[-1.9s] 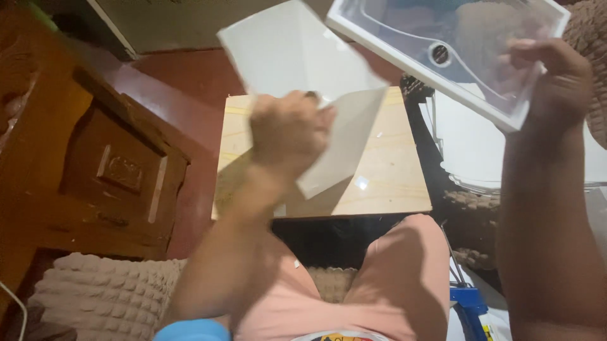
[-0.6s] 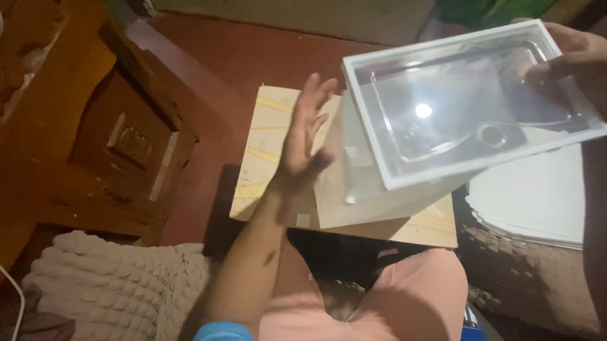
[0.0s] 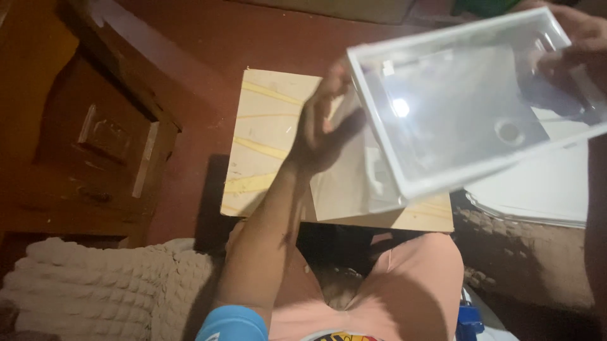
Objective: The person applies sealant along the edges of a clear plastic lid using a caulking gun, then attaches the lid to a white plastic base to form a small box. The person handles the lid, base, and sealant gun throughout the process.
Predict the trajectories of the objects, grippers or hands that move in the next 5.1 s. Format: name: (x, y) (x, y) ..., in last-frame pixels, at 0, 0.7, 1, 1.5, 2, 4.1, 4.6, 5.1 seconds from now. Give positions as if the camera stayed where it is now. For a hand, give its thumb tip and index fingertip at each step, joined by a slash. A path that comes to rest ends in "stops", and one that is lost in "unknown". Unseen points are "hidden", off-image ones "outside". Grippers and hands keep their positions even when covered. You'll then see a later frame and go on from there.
clear plastic lid with white frame: (479, 102) (439, 55) (435, 67) (437, 54) (469, 51) hidden hidden (446, 92)
translucent white plastic box body: (398, 152) (390, 143) (390, 143) (390, 143) (362, 122) (377, 126) (371, 138) (388, 137)
left hand: (367, 119)/(367, 55) (359, 35)/outside (364, 32)/outside (317, 110)/(324, 62) (314, 119)/(302, 77) (325, 83)/(290, 40) (327, 84)/(291, 37) (313, 158)/(283, 104)
right hand: (538, 74)/(516, 35) (508, 62)/(507, 28) (429, 158)/outside (489, 126)/(385, 34) (428, 24)/(437, 18) unknown

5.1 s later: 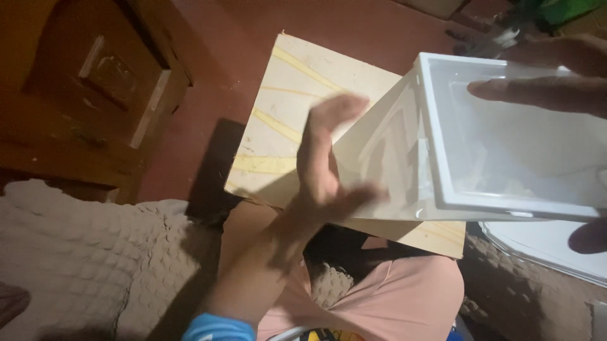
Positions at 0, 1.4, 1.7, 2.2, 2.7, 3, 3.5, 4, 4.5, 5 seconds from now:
clear plastic lid with white frame: (531, 137) (510, 116) (509, 113) (506, 119) (507, 116) (510, 116) (514, 126) (503, 124) (504, 123) (530, 144)
translucent white plastic box body: (436, 161) (419, 149) (416, 149) (419, 148) (419, 148) (423, 148) (425, 151) (419, 151) (421, 149) (460, 179)
left hand: (379, 176)/(354, 102) (417, 204)/(385, 147) (416, 207)/(388, 146) (422, 206)/(391, 152) (420, 213)/(390, 182) (416, 201)/(401, 177) (419, 202)/(426, 185) (416, 201)/(399, 183) (417, 192)/(399, 180) (423, 198)/(427, 187)
right hand: (541, 199)/(479, 99) (516, 194)/(459, 65) (514, 192)/(455, 69) (509, 199)/(448, 82) (505, 191)/(447, 83) (507, 200)/(441, 85) (462, 216)/(442, 75) (452, 201)/(414, 96) (455, 199)/(416, 100) outside

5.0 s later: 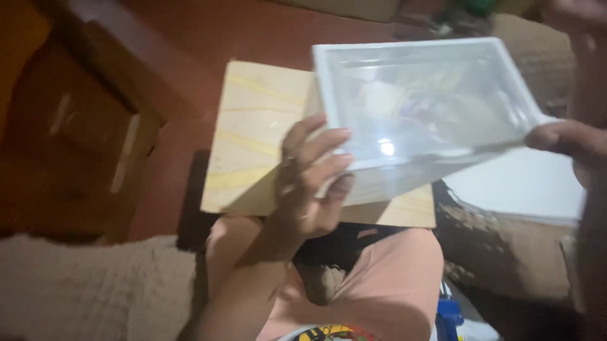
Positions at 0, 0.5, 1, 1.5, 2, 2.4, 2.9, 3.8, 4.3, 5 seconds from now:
clear plastic lid with white frame: (425, 99) (443, 98) (446, 97) (444, 91) (449, 92) (415, 99) (406, 107) (426, 113) (414, 117) (393, 117)
translucent white plastic box body: (394, 147) (425, 153) (435, 159) (438, 155) (433, 149) (412, 144) (426, 138) (451, 143) (429, 147) (416, 148)
left hand: (355, 171)/(349, 161) (374, 165)/(356, 152) (421, 153)/(419, 138) (417, 149)/(426, 130) (477, 76)/(479, 33) (441, 48)/(425, 38) (436, 66)/(445, 58) (467, 89)/(480, 70) (454, 92)/(475, 75) (456, 94)/(469, 78)
right hand: (514, 138)/(547, 27) (478, 149)/(522, 113) (486, 150)/(536, 112) (491, 152)/(541, 84) (509, 156)/(500, 70) (513, 163)/(503, 56) (452, 213)/(486, 103) (463, 194)/(472, 103) (459, 114)/(456, 100) (469, 126)/(475, 110)

